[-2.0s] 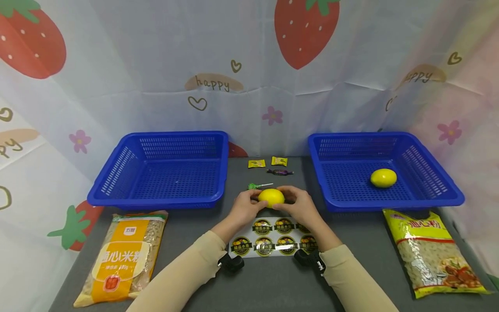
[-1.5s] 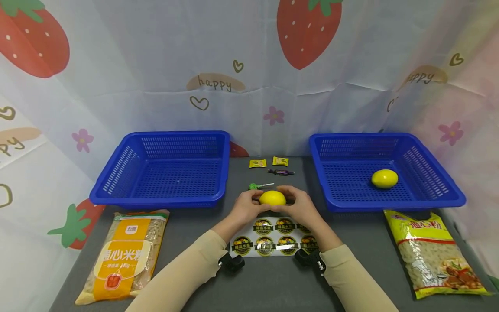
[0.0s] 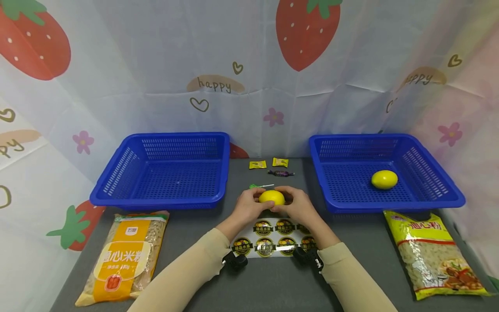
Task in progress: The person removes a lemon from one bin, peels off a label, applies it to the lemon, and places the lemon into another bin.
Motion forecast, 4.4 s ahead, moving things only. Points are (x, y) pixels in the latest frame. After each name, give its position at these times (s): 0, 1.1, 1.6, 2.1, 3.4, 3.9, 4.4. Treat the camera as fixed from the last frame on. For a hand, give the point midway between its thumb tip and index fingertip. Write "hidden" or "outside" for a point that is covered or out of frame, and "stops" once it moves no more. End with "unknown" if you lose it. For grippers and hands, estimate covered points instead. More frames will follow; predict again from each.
white sheet of round labels: (274, 238) (277, 239) (279, 242) (282, 229) (279, 240) stops
round black and gold label: (242, 247) (242, 247) (245, 248) (246, 233) (247, 235) (242, 228) (243, 223)
left hand: (266, 193) (244, 209) (238, 216) (242, 213) (240, 226) (239, 217) (243, 213)
right hand: (268, 195) (280, 220) (283, 223) (285, 207) (278, 220) (278, 218) (276, 202)

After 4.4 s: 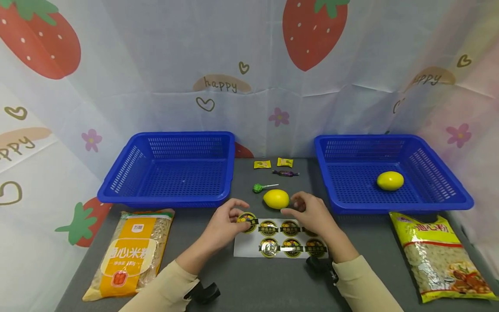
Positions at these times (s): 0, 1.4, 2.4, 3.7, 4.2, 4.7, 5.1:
yellow lemon: (276, 198) (274, 210) stops
round black and gold label: (247, 222) (253, 214) (257, 214) (263, 215) (267, 211) (268, 213) (272, 212)
left hand: (248, 212) (258, 208) (258, 207) (260, 208) stops
right hand: (280, 202) (267, 200) (266, 200) (268, 202) stops

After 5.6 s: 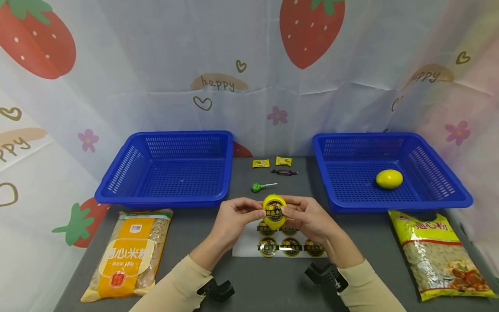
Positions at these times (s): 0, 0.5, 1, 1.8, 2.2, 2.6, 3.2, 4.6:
yellow lemon: (274, 211) (273, 205) (270, 205) (270, 205) (271, 206) (275, 206) (303, 200) (360, 174)
round black and gold label: (274, 211) (271, 206) (267, 207) (267, 207) (269, 208) (272, 209) (301, 199) (351, 174)
left hand: (260, 206) (264, 198) (263, 199) (262, 199) (264, 198) (267, 200) (294, 193) (328, 189)
right hand: (272, 199) (272, 194) (282, 187) (360, 167) (402, 168) (429, 177) (435, 187) (434, 188)

